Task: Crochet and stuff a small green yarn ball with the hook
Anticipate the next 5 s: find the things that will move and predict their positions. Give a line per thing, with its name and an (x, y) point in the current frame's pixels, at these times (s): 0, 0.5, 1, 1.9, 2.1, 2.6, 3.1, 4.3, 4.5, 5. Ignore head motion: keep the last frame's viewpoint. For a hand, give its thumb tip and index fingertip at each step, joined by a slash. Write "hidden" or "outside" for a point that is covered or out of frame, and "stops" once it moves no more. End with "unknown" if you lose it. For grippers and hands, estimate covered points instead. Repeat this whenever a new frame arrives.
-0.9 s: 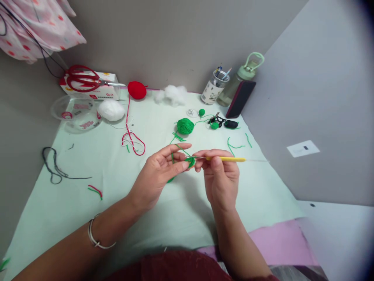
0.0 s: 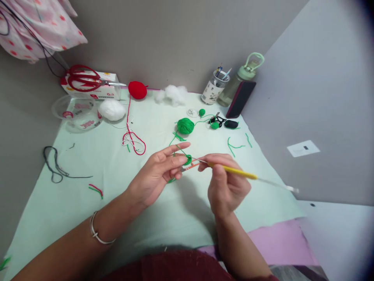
yellow-handled crochet hook: (235, 171) (202, 192) (225, 163) (225, 165) (225, 165) (227, 160) (230, 156) (235, 161) (225, 158) (222, 179)
small green crochet piece: (188, 160) (188, 162) (190, 162) (187, 161) (189, 163) (192, 163) (190, 163) (186, 160) (190, 166) (192, 166)
left hand: (192, 157)/(192, 145) (195, 160)/(192, 147) (195, 160)/(193, 147) (191, 156)/(190, 143) (193, 156)/(192, 144) (197, 167)/(189, 144) (189, 160)/(189, 145) (190, 156)/(188, 144) (195, 162)/(195, 148) (196, 166)/(191, 142)
right hand: (210, 164)/(203, 158) (189, 168)/(183, 165) (203, 158)/(196, 157) (203, 159)/(198, 157) (204, 161)/(199, 158) (206, 157)/(201, 154) (218, 155)/(207, 157) (220, 156)/(212, 156) (213, 156)/(203, 155) (198, 165)/(194, 160)

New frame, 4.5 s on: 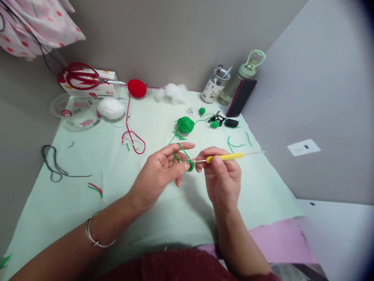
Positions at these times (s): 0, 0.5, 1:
yellow-handled crochet hook: (226, 157) (222, 178) (232, 158)
left hand: (195, 161)/(195, 147) (196, 165)/(191, 141) (192, 161)/(188, 142)
right hand: (214, 155)/(203, 154) (198, 164)/(194, 159) (217, 154)/(206, 155)

